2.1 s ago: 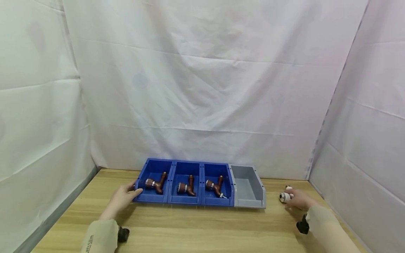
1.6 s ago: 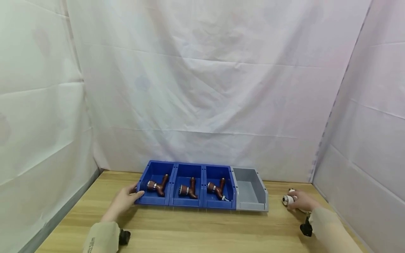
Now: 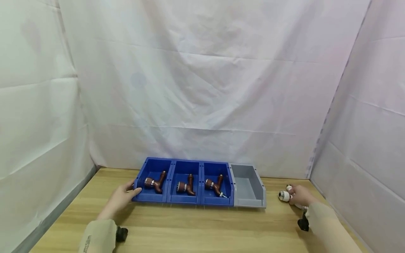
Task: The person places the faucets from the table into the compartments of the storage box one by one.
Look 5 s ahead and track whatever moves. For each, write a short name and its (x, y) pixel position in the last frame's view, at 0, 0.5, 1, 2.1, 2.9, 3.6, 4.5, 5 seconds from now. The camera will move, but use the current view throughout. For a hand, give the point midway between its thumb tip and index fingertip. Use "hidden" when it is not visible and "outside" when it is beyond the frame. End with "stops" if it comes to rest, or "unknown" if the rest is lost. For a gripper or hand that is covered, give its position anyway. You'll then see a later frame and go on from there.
right hand: (293, 203) (292, 202) (291, 202) (293, 201) (292, 199) (289, 198) stops

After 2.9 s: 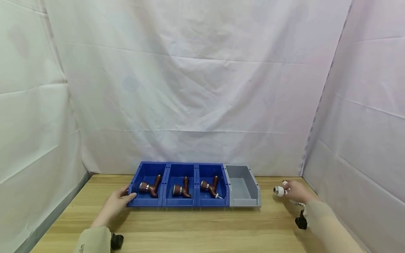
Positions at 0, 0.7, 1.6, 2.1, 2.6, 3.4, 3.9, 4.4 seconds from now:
white faucet: (284, 191) (281, 190) (280, 188) (281, 187) (280, 185) (279, 183) (277, 182) (275, 180)
right hand: (286, 197) (283, 196) (282, 195) (282, 193) (281, 193) (280, 190) (278, 189) (276, 187)

